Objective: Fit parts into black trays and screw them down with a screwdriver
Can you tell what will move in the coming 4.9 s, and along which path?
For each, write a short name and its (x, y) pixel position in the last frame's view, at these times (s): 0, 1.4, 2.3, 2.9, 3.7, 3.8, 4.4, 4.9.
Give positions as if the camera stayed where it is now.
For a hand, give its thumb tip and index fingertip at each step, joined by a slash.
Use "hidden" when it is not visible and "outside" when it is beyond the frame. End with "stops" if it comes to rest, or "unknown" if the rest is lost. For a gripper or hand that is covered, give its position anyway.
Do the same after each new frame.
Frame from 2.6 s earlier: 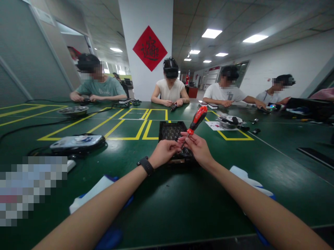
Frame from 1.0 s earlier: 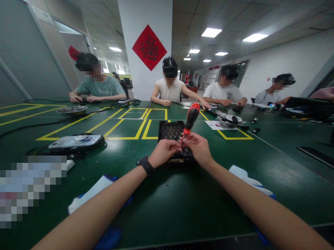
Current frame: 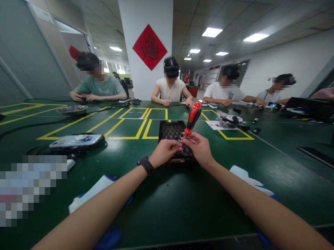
red and black screwdriver: (189, 128) (200, 132) (194, 135) (198, 135) (198, 133) (200, 134) (197, 133) (196, 133)
left hand: (182, 150)/(184, 150) (180, 145)/(180, 145) (160, 141)/(156, 135) (160, 144)/(160, 134) (171, 143)/(171, 139) (170, 144)/(172, 139) (169, 145)/(174, 144) (170, 147)/(175, 144)
right hand: (185, 141)/(184, 134) (188, 137)/(191, 131) (195, 136)/(198, 133) (201, 133)/(201, 134) (207, 129)/(200, 133) (206, 129)/(200, 132) (195, 133)/(193, 131) (193, 134)/(191, 131)

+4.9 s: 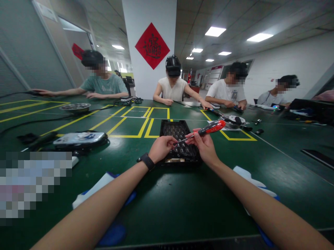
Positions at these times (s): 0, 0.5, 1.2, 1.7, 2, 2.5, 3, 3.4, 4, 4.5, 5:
red and black screwdriver: (200, 133) (202, 134) (207, 134) (205, 134) (205, 135) (208, 133) (208, 130) (198, 131) (195, 127) stops
left hand: (173, 146)/(178, 144) (175, 147)/(179, 141) (180, 138)/(181, 150) (185, 142)/(186, 152) (186, 145)/(185, 156) (187, 146)/(184, 157) (189, 154)/(184, 150) (185, 149)/(184, 150) (187, 151)/(187, 150) stops
right hand: (197, 134)/(195, 131) (198, 134)/(197, 129) (206, 132)/(203, 133) (204, 133)/(202, 133) (203, 133)/(202, 133) (206, 132)/(204, 131) (206, 130)/(204, 124) (192, 137)/(193, 126) (189, 139)/(189, 135) (192, 137)/(186, 133) (189, 139)/(187, 136)

